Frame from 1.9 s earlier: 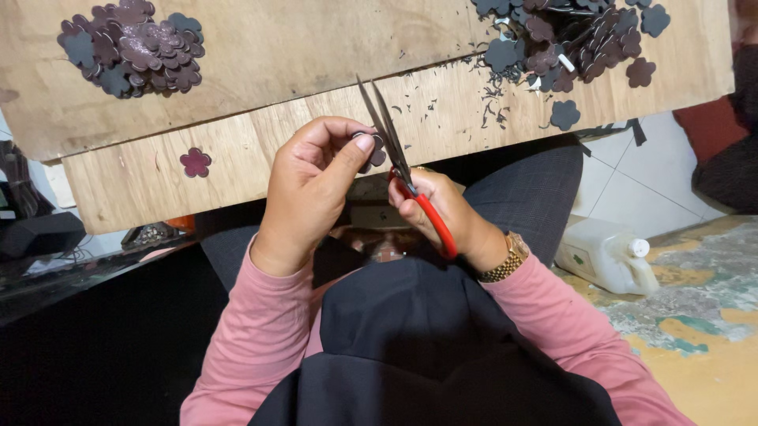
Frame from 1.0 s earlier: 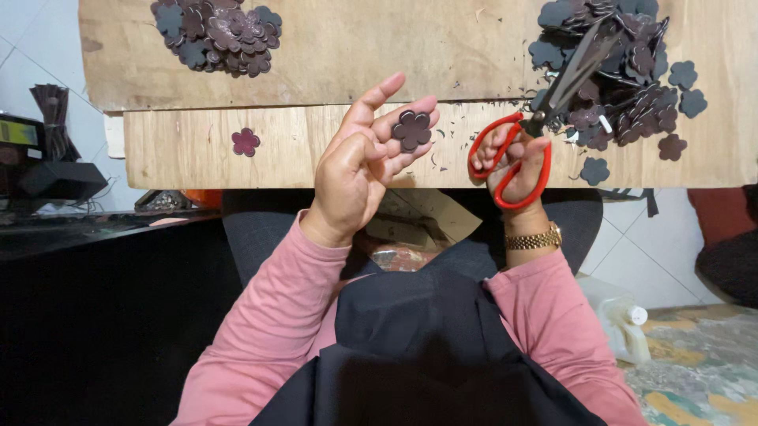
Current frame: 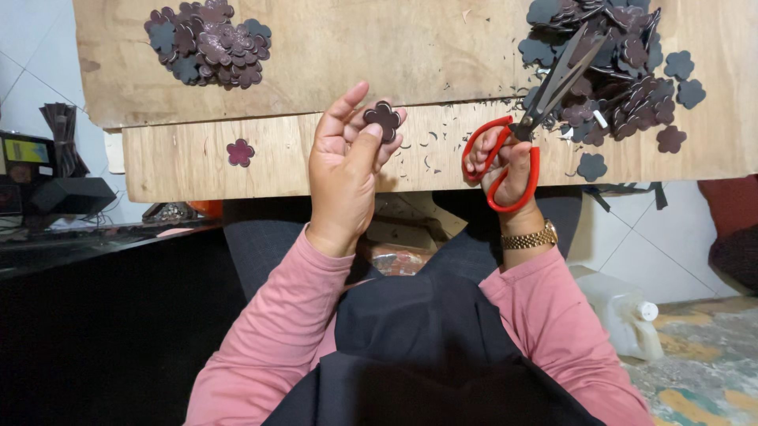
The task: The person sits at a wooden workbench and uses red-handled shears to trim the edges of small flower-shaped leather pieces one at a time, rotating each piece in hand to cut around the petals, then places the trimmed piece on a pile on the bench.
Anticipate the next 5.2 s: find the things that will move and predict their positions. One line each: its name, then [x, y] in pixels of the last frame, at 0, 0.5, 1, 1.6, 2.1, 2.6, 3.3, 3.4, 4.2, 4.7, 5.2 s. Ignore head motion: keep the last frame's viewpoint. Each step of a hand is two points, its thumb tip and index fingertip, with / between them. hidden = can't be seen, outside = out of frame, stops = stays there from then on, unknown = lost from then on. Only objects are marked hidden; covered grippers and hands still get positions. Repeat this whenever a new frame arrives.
red-handled shears: [525, 128] [505, 128] [495, 125] [496, 124] [500, 121] [509, 124] [554, 138] [577, 146] [654, 155] [634, 162] [619, 163]
brown leather flower piece: [381, 121] [367, 123] [366, 129] [374, 129] [373, 133] hidden hidden hidden hidden hidden hidden
brown leather flower piece: hidden hidden hidden hidden hidden hidden hidden hidden hidden [514, 83] [493, 82]
left hand: [374, 128]/[366, 94] [359, 134]/[357, 100] [350, 143]/[362, 105] [358, 141]/[372, 106] [372, 121]/[378, 108] [260, 45]/[170, 3] [453, 161]/[423, 101] [459, 157]/[434, 98] [560, 82]/[557, 79] [520, 56]/[533, 64] [504, 51]/[510, 60]
right hand: [541, 120]/[481, 127] [519, 118]/[466, 128] [509, 112]/[457, 125] [508, 106]/[457, 121] [511, 105]/[462, 120] [509, 110]/[468, 122] [545, 117]/[504, 122] [582, 125]/[535, 121] [654, 128]/[615, 118] [639, 106]/[616, 114] [603, 106]/[597, 119]

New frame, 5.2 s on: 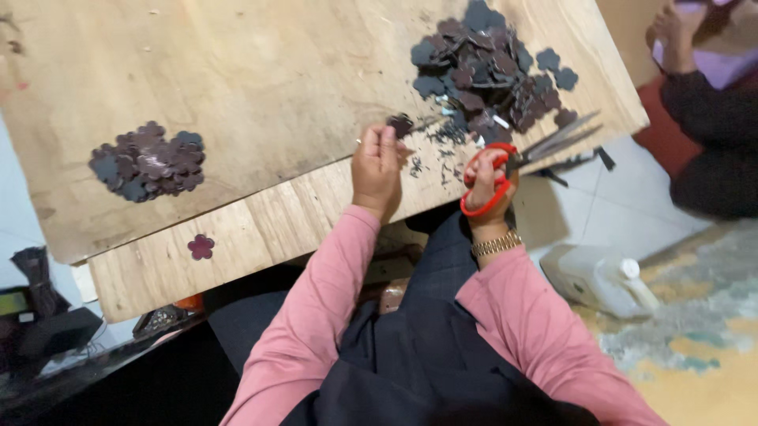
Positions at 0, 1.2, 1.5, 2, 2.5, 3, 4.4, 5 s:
red-handled shears: [516, 161] [517, 159] [520, 164] [492, 144] [441, 113] [403, 78] [390, 195] [365, 219]
brown leather flower piece: [399, 125] [419, 124] [411, 118] [373, 124] [339, 128] [328, 147] [338, 175] [326, 172]
left hand: [397, 101]/[406, 105] [418, 111]/[414, 121] [406, 108]/[412, 116] [364, 110]/[381, 110] [325, 143]/[339, 142] [313, 168]/[325, 164] [327, 174]/[319, 167] [321, 184]/[312, 176]
right hand: [486, 122]/[488, 132] [479, 134]/[488, 137] [480, 134]/[489, 137] [440, 128]/[451, 125] [388, 118]/[410, 108] [361, 93]/[376, 87] [367, 225]/[360, 199] [354, 262]/[346, 225]

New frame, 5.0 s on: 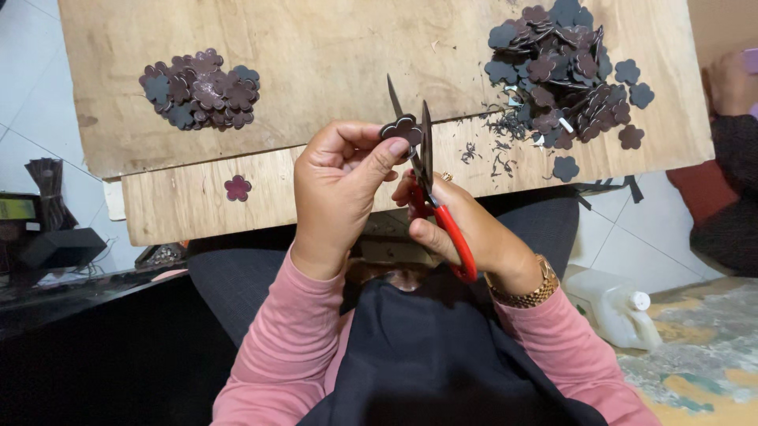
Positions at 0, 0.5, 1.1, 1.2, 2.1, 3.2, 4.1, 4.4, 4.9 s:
brown leather flower piece: [402, 135] [412, 136] [407, 138] [401, 140] [388, 157] [399, 150] [406, 140] [406, 145] [404, 148]
left hand: [395, 146]/[385, 136] [401, 150]/[392, 135] [394, 149]/[385, 126] [392, 145]/[386, 128] [386, 161]/[358, 106] [394, 158]/[360, 111] [399, 153]/[392, 131] [401, 159]/[392, 133] [398, 160]/[391, 136]
right hand: [412, 232]/[401, 195] [412, 229]/[399, 194] [429, 225]/[394, 185] [432, 222]/[398, 184] [420, 243]/[389, 202] [431, 233]/[400, 205] [425, 224]/[401, 210] [426, 228]/[400, 207] [432, 227]/[408, 215]

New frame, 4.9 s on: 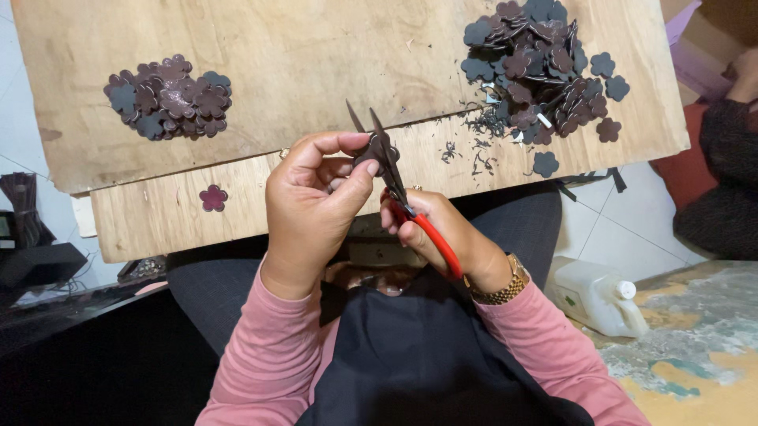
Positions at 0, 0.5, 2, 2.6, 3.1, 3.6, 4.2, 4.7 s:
red-handled shears: [403, 204] [406, 196] [397, 216] [398, 215] [396, 213] [393, 209] [395, 210] [421, 182]
brown leather flower piece: [377, 154] [384, 140] [369, 161] [373, 161] [372, 157] [376, 158] [378, 160] [378, 146]
left hand: [372, 166]/[363, 142] [375, 157]/[375, 144] [353, 169]/[350, 173] [358, 170]/[354, 172] [357, 166]/[356, 169] [360, 168]/[359, 171] [363, 172]/[362, 174] [362, 161]/[364, 153]
right hand: [408, 234]/[387, 220] [409, 224]/[382, 207] [404, 250]/[374, 236] [412, 249]/[387, 239] [401, 240]/[387, 239] [399, 241]/[381, 233] [396, 239]/[379, 232] [394, 209]/[388, 192]

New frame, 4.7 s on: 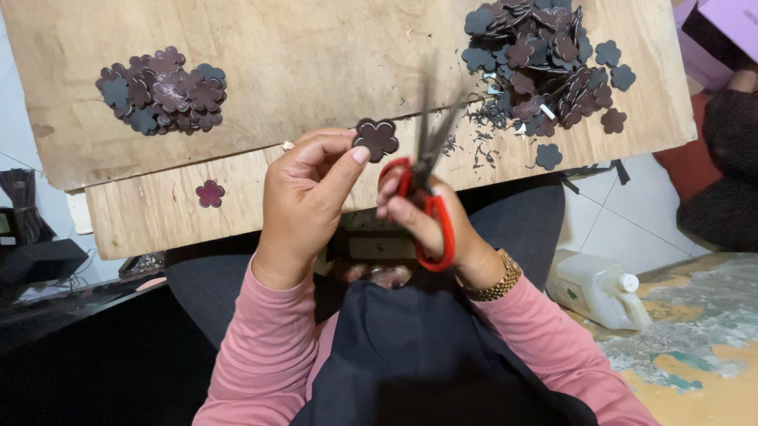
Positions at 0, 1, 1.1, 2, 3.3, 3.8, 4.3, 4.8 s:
red-handled shears: [420, 175] [472, 137] [453, 143] [390, 200] [399, 194] [395, 203] [397, 209] [399, 209]
brown leather flower piece: [375, 138] [368, 138] [372, 138] [369, 146] [383, 137] [365, 139] [368, 155] [367, 155]
left hand: [359, 153]/[362, 146] [356, 147]/[362, 147] [359, 150]/[363, 145] [358, 157]/[348, 142] [370, 158]/[363, 140] [358, 157]/[359, 159] [358, 169]/[357, 172] [357, 170]/[356, 175]
right hand: [392, 203]/[387, 186] [419, 157]/[431, 146] [416, 165]/[427, 147] [375, 234]/[361, 198] [394, 213]/[372, 199] [397, 235]/[372, 212] [395, 239]/[380, 230] [401, 240]/[381, 234]

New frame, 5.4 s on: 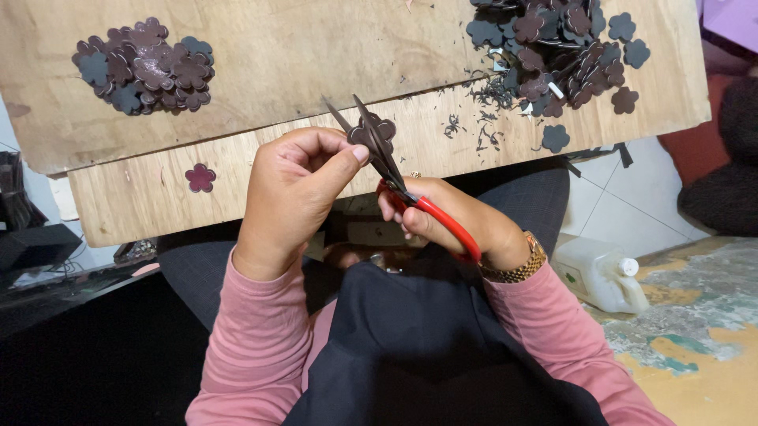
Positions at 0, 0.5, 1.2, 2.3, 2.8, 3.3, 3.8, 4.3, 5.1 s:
red-handled shears: [402, 192] [396, 189] [400, 175] [433, 150] [400, 176] [403, 180] [403, 180] [473, 129] [418, 151]
brown leather flower piece: [372, 136] [371, 135] [356, 115] [379, 127] [365, 121] [382, 134] [381, 136] [394, 144] [356, 119]
left hand: [361, 151]/[358, 156] [360, 149]/[360, 150] [351, 136]/[355, 128] [374, 134]/[378, 126] [360, 132]/[358, 119] [374, 146]/[371, 138] [375, 145]/[370, 138] [386, 155]/[378, 145] [348, 125]/[347, 104]
right hand: [406, 216]/[394, 224] [401, 218]/[386, 219] [395, 212]/[384, 198] [391, 170]/[403, 151] [383, 213]/[371, 184] [386, 213]/[375, 185] [395, 213]/[381, 185] [414, 158]/[412, 142] [415, 194]/[385, 160]

